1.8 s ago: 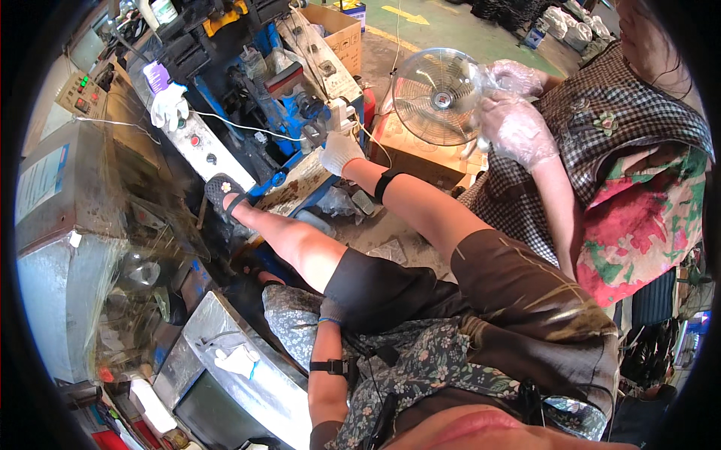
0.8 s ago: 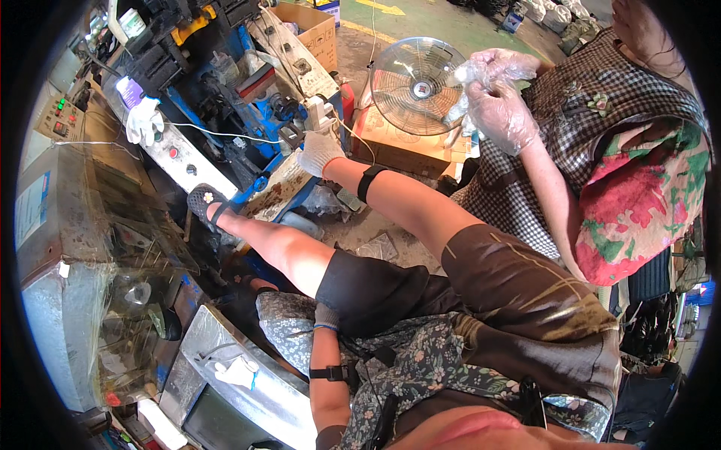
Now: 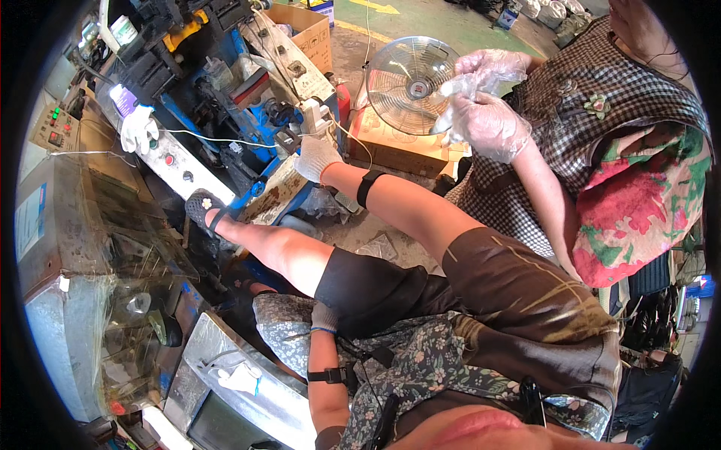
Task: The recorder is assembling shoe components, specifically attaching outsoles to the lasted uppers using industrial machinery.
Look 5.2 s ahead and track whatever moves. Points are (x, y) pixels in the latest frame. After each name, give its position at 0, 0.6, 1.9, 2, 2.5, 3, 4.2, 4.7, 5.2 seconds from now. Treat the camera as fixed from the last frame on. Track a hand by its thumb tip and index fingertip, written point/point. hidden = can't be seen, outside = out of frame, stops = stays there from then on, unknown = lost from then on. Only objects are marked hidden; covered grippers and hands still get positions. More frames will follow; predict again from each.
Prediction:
black lasted shoe with white insole: hidden hidden hidden hidden hidden hidden outside (290, 384) (315, 366)
left hand: (342, 298)/(335, 293) (343, 298)/(335, 289) (335, 297)/(332, 288) (335, 296)/(331, 288) (335, 297)/(330, 291) (335, 300)/(329, 292) (229, 429)/(225, 426) (347, 406)/(289, 401) (287, 363)/(249, 357)
right hand: (297, 160)/(308, 152) (299, 159)/(308, 153) (297, 159)/(306, 153) (296, 160)/(305, 154) (297, 160)/(306, 153) (297, 159)/(305, 152) (372, 237)/(365, 233) (236, 391)/(195, 367) (282, 364)/(263, 350)

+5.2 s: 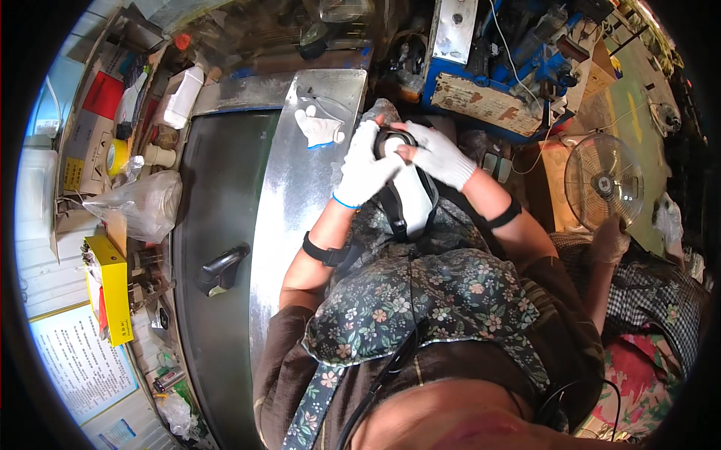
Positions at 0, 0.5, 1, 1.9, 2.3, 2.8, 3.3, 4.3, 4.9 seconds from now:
black lasted shoe with white insole: (406, 186) (395, 187) (395, 185) (376, 175) (376, 154) (577, 8) (586, 8) stops
black lasted shoe with white insole: (222, 270) (222, 270) (222, 270) (222, 270) (222, 270) (222, 270) (222, 270) (228, 233) (307, 150)
left hand: (396, 158)/(380, 121) (371, 159)/(365, 139) (365, 157)/(360, 136) (367, 177)/(355, 168) (312, 125)/(337, 110) (392, 212)/(395, 199) (395, 212)/(396, 197) (217, 224)/(217, 251) (300, 205)/(285, 170)
right hand: (397, 152)/(392, 132) (399, 158)/(398, 177) (403, 165)/(401, 180) (384, 178)/(393, 150) (397, 141)/(392, 116) (558, 50)/(573, 21) (574, 34)/(576, 14) (584, 7)/outside (367, 106)/(363, 77)

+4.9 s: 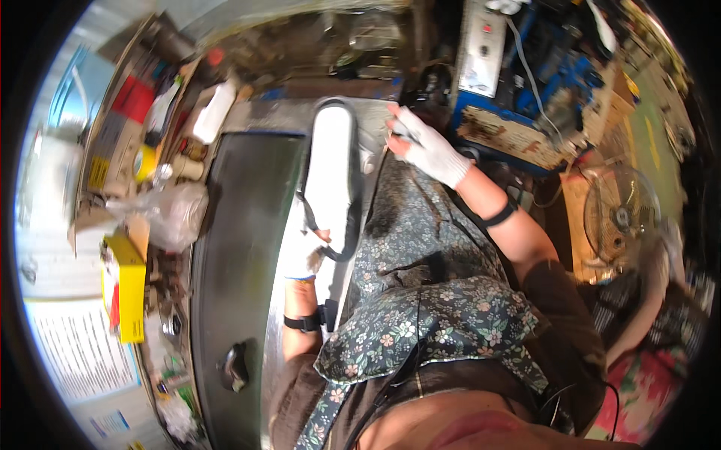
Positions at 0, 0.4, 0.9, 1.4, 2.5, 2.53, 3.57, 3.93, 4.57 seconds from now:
black lasted shoe with white insole: (332, 180) (412, 225) (402, 217) (404, 229) (398, 217) (402, 217) (369, 218) (382, 219) (386, 218)
left hand: (323, 233)/(310, 198) (400, 201)/(384, 169) (380, 171)/(370, 147) (390, 198)/(382, 178) (363, 160)/(386, 163) (366, 161)/(386, 163) (366, 179)/(356, 180) (365, 216)/(361, 217) (373, 190)/(366, 197)
right hand: (392, 142)/(388, 112) (398, 177)/(393, 158) (396, 199)/(404, 182) (409, 205)/(416, 219) (401, 201)/(402, 190) (403, 195)/(401, 190) (372, 215)/(397, 196) (384, 215)/(404, 193) (389, 216)/(403, 194)

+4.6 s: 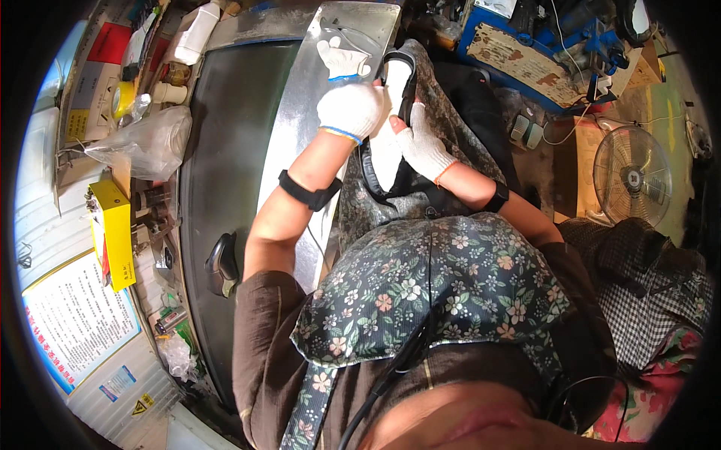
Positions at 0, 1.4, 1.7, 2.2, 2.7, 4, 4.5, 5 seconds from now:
black lasted shoe with white insole: (636, 20) (636, 20) (636, 20) (636, 20) (636, 20) hidden (397, 96) (421, 80)
black lasted shoe with white insole: (389, 124) (299, 132) (299, 132) (299, 132) (299, 132) (299, 132) (299, 132) (293, 122)
left hand: (375, 91)/(367, 99) (447, 143)/(448, 128) (448, 145)/(451, 129) (445, 144)/(448, 134) (445, 144)/(449, 131) (452, 136)/(456, 122) (378, 87)/(392, 79) (308, 145)/(273, 135)
right hand: (392, 121)/(409, 100) (454, 132)/(454, 126) stops

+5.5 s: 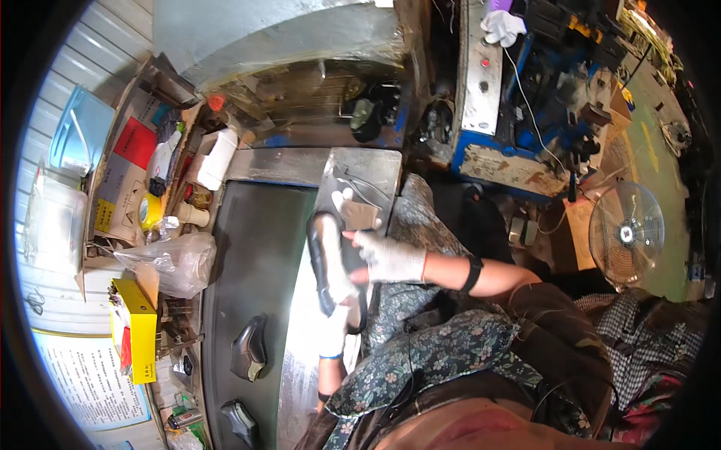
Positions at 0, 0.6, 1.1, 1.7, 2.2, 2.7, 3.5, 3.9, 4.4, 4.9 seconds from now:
black lasted shoe with white insole: (330, 262) (592, 74) (598, 81) (595, 60) (602, 113) stops
black lasted shoe with white insole: (250, 348) (250, 348) (250, 348) (250, 348) (265, 325) (278, 335) (451, 286) (435, 277) (436, 276) (445, 264)
left hand: (344, 297)/(324, 276) (423, 294)/(426, 278) (421, 290)/(424, 281) (398, 287)/(396, 284) (250, 316)/(258, 306) (267, 279)/(245, 279) (402, 244)/(388, 207) (364, 210)/(374, 201) (375, 209)/(371, 200) (399, 231)/(393, 206)
right hand: (354, 279)/(351, 234) (584, 92)/(588, 68) (581, 88)/(589, 65) (588, 67)/(588, 38) (530, 150)/(526, 138) (467, 256)/(462, 251) (399, 235)/(388, 218) (389, 243)/(382, 229) (396, 245)/(400, 234) (434, 259)/(433, 264)

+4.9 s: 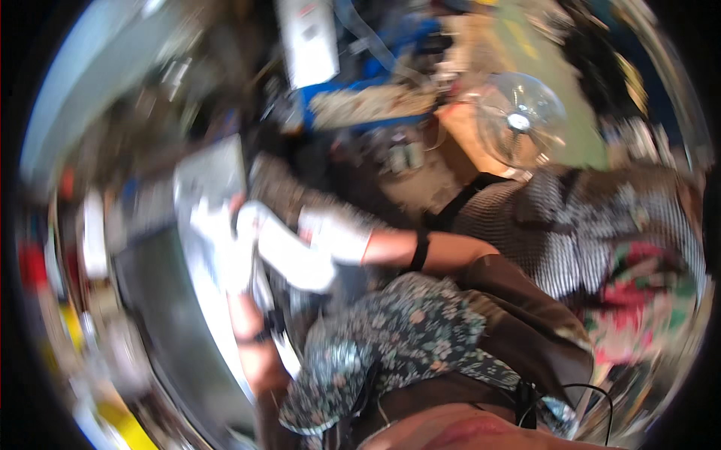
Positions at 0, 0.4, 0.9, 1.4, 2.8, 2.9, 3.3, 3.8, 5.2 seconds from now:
black lasted shoe with white insole: (430, 5) (430, 5) (430, 5) (430, 5) (430, 5) (430, 5) (430, 5) (430, 5) (327, 73)
black lasted shoe with white insole: (287, 250) (293, 260) (295, 253) (279, 256) (286, 266) (284, 264) (287, 257) (284, 276) (191, 288)
left hand: (254, 226)/(238, 204) (267, 232)/(254, 212) (269, 226)/(254, 206) (249, 230)/(241, 236) (266, 210)/(267, 193) (265, 208)/(267, 194) (264, 205)/(266, 187) (274, 248)/(252, 213) (207, 239)/(234, 206)
right hand: (303, 236)/(305, 240) (293, 222)/(303, 239) (286, 225)/(294, 215) (280, 249)/(282, 210) (266, 194)/(262, 208) (269, 194)/(255, 204) (272, 183)/(255, 197) (270, 226)/(249, 213) (365, 130)/(368, 85)

